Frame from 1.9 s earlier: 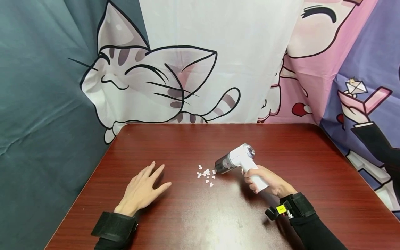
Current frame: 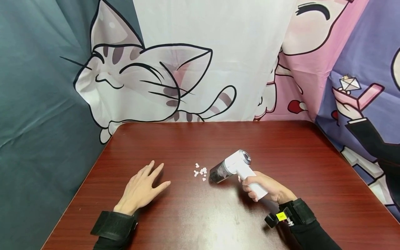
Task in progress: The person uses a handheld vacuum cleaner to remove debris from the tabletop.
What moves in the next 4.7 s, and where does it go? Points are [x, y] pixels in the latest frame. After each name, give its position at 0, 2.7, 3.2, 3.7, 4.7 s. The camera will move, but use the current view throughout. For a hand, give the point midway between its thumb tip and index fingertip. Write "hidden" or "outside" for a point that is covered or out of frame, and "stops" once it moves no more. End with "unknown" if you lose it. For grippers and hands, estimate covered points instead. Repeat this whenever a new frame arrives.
white handheld vacuum cleaner: [237, 164] [215, 146] [220, 147] [225, 148] [225, 150]
left hand: [161, 173] [148, 174] [150, 173] [154, 173] [156, 172]
right hand: [238, 184] [215, 163] unknown

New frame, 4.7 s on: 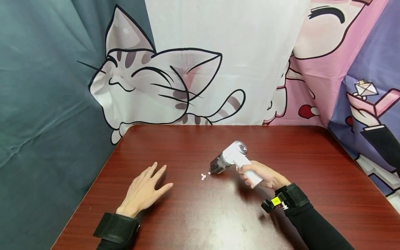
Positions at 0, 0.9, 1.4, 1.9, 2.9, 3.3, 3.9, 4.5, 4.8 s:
white handheld vacuum cleaner: [234, 154] [248, 155] [243, 158] [237, 160] [231, 159] [237, 160] [234, 162] [232, 161] [229, 161]
right hand: [235, 173] [248, 175] unknown

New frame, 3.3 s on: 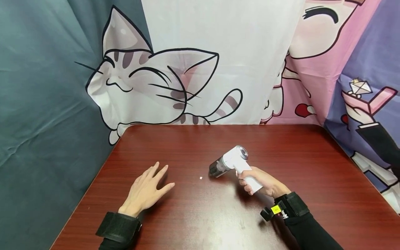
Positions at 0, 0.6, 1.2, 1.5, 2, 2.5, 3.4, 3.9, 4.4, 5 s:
white handheld vacuum cleaner: [234, 159] [231, 161] [230, 160] [227, 160] [216, 159] [211, 164] [273, 164] [259, 166] [237, 167] [251, 159]
right hand: [233, 179] [232, 182] [230, 180] [227, 180] [216, 179] [213, 184] [270, 183] [258, 186] [238, 187] [246, 179]

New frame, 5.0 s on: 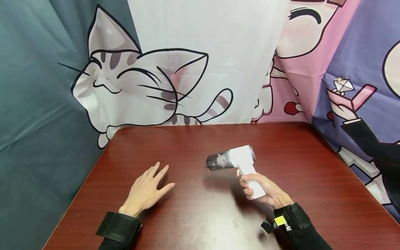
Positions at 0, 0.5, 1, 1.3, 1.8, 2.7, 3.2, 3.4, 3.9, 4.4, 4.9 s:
white handheld vacuum cleaner: [241, 158] [248, 157] [255, 155] [257, 156] [267, 154] [267, 150] [277, 151] [286, 154] [314, 160] [320, 164] [319, 165]
right hand: [236, 178] [243, 174] [249, 174] [250, 174] [255, 172] [263, 162] [274, 163] [284, 164] [309, 171] [316, 175] [314, 176]

